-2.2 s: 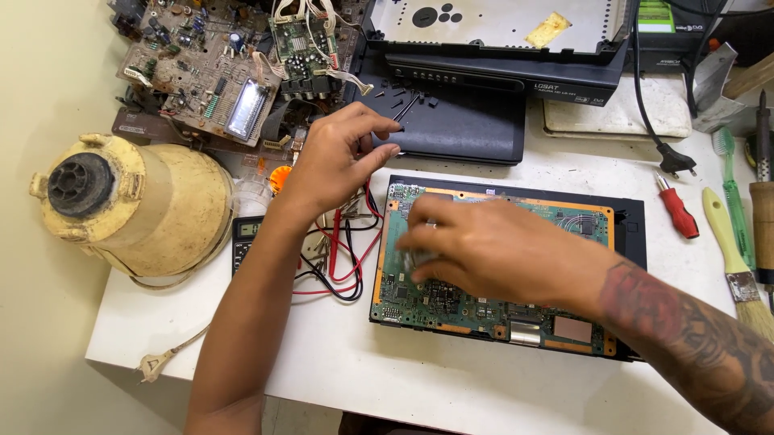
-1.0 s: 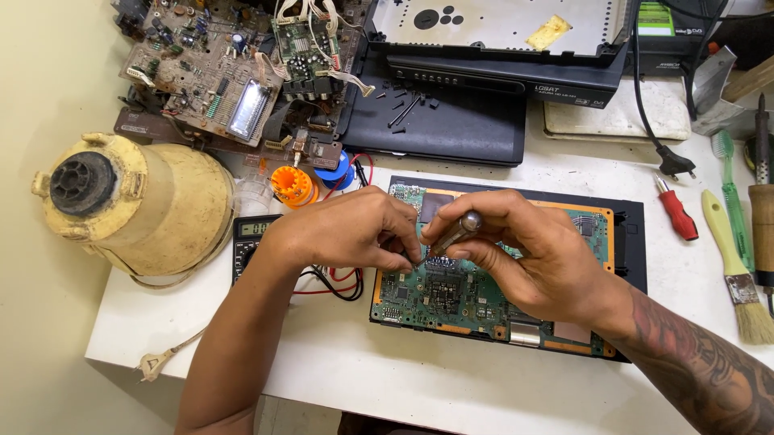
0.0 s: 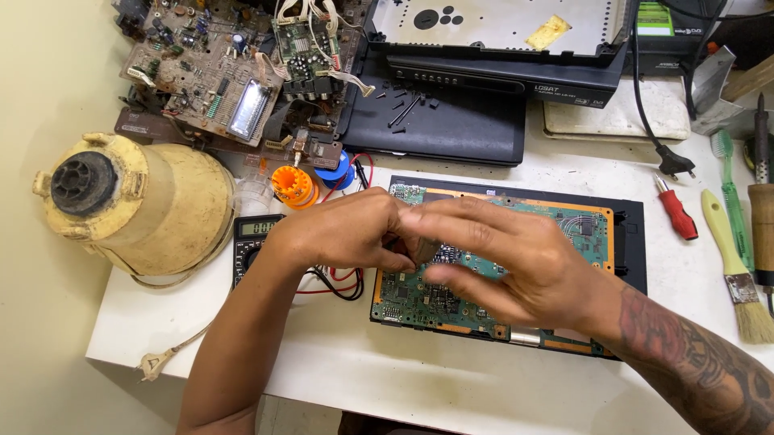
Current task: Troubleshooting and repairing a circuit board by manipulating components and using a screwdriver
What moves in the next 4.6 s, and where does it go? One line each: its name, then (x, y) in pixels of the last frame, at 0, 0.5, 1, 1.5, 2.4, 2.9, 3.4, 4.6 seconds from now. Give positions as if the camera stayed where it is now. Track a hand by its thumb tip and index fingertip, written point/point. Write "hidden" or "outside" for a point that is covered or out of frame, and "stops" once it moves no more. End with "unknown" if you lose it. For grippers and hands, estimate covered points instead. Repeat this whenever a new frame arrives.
left hand: (402, 263)/(394, 262) (404, 266)/(412, 268) (405, 270)/(411, 268) (403, 268)/(402, 260) (403, 269)/(409, 267) stops
right hand: (433, 277)/(414, 219) (436, 245)/(417, 211) (435, 256)/(424, 233) (423, 271)/(414, 244) (417, 281)/(423, 242) (428, 285)/(403, 233) (435, 265)/(416, 261) (436, 268)/(424, 251)

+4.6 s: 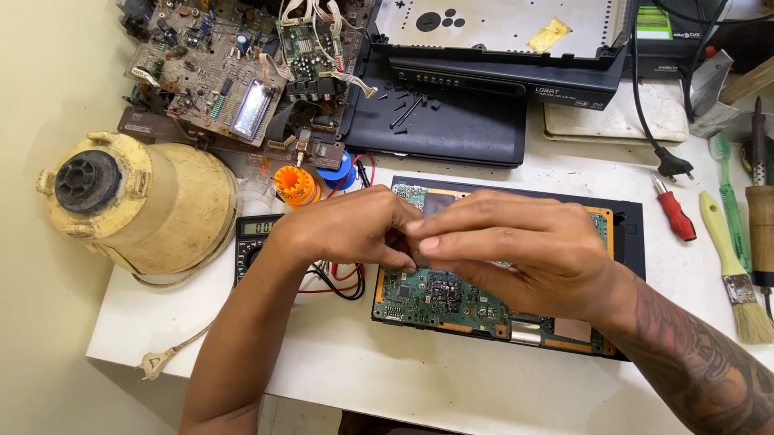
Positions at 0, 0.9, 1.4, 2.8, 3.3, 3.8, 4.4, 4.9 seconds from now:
clear-handled screwdriver with red collar: (421, 257) (429, 243) (426, 255) (433, 253) (428, 261) (510, 223) (682, 180) (655, 179)
left hand: (408, 268)/(410, 261) (408, 269)/(411, 267) (397, 258)/(403, 264) (431, 290)/(434, 220) (420, 287)/(440, 203) (411, 277)/(418, 272) (409, 267)/(409, 273) (418, 283)/(408, 272)
right hand: (441, 266)/(429, 249) (450, 249)/(430, 227) (441, 266)/(433, 241) (447, 256)/(443, 232) (433, 264)/(429, 234) (545, 220)/(561, 164) (770, 151)/(746, 137) (729, 157)/(729, 115)

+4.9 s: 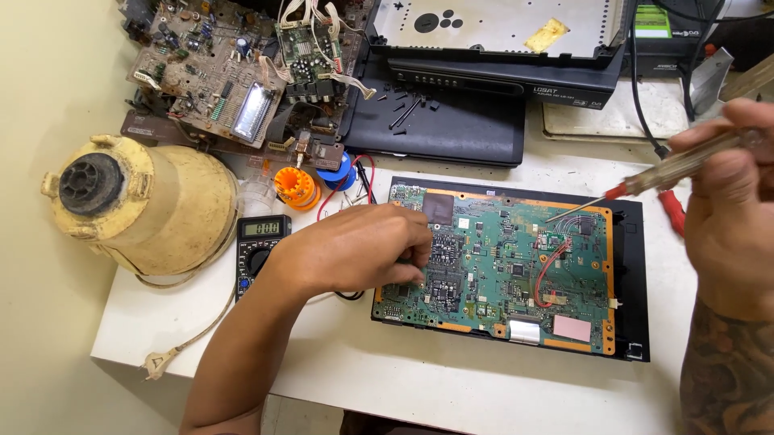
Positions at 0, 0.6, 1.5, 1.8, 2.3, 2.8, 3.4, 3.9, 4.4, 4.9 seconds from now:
clear-handled screwdriver with red collar: (653, 178) (456, 241) (443, 239) (444, 237) (432, 252) hidden hidden hidden hidden hidden
left hand: (416, 283)/(407, 271) (391, 267)/(403, 254) (399, 271)/(410, 262) (398, 271)/(409, 260) (414, 302)/(411, 243) (449, 284)/(473, 192) (427, 293)/(425, 227) (434, 295)/(410, 266) (439, 290)/(421, 249) (438, 269)/(433, 244)
right hand: (727, 155)/(727, 112) (466, 254)/(464, 212) (455, 243)/(451, 203) (452, 246)/(445, 205) (443, 252)/(423, 221) (447, 273)/(424, 258) (452, 281)/(430, 259) (452, 293)/(426, 281) (459, 286)/(425, 267) (449, 277)/(434, 244)

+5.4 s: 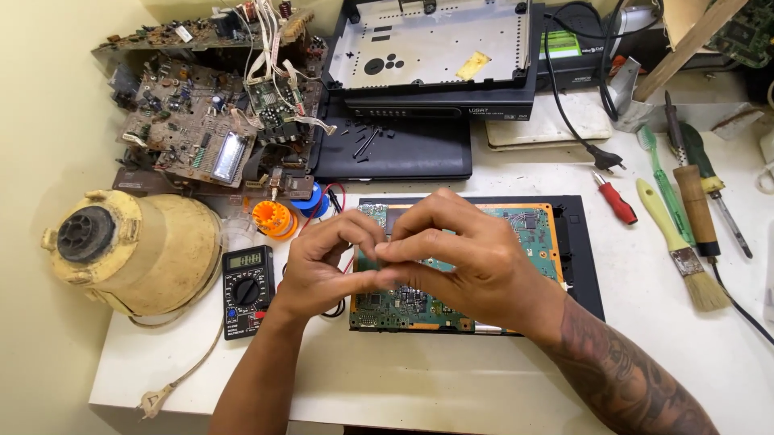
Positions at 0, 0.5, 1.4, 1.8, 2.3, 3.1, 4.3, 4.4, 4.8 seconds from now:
clear-handled screwdriver with red collar: hidden hidden (378, 269) (379, 267) (364, 267) (363, 267) (376, 262) (369, 268) (426, 232)
left hand: (394, 281)/(372, 259) (387, 288)/(369, 255) (380, 296)/(368, 248) (380, 287)/(376, 250) (374, 280)/(377, 249) (381, 281)/(384, 261) (386, 280)/(378, 257) (385, 280)/(387, 257) (385, 282)/(396, 259)
right hand: (381, 277)/(382, 251) (378, 282)/(369, 254) (379, 273)/(359, 250) (388, 264)/(357, 247) (377, 278)/(354, 252) (379, 280)/(358, 249) (394, 259)/(361, 245) (382, 269)/(360, 245) (448, 226)/(444, 199)

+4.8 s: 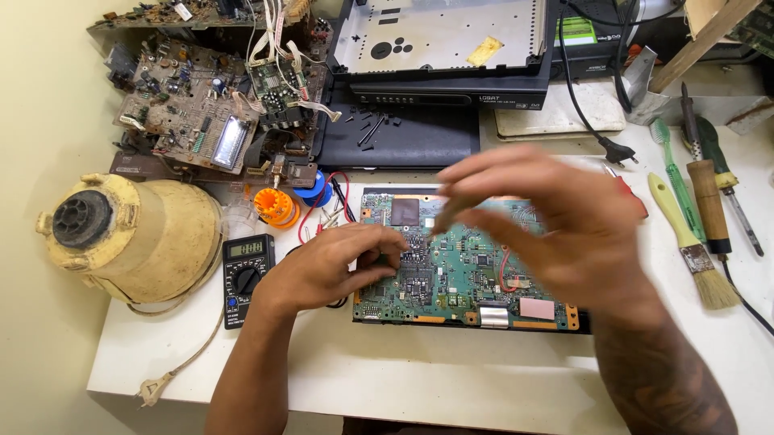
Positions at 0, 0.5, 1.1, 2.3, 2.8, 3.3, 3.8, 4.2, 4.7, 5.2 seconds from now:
clear-handled screwdriver with red collar: (441, 222) (593, 128) (630, 110) (616, 106) (608, 106) (604, 107) (599, 106) (597, 107) (608, 105) (602, 129)
tiny silver screw: hidden hidden hidden hidden (399, 263) hidden hidden hidden (390, 220) hidden
left hand: (392, 274)/(403, 250) (393, 268)/(405, 247) (391, 266)/(400, 264) (393, 266)/(404, 261) (386, 268)/(395, 265) (392, 268)/(385, 265) (393, 269)/(391, 265) (396, 268)/(382, 264) (378, 224)/(386, 216) (423, 173)/(424, 162)
right hand: (464, 216)/(463, 187) (641, 90)/(683, 65) (696, 74)/(725, 28) (667, 69)/(703, 32) (653, 72)/(689, 36) (649, 73)/(685, 39) (636, 78)/(670, 41) (638, 76)/(670, 40) (655, 71)/(684, 32) (617, 84)/(626, 45)

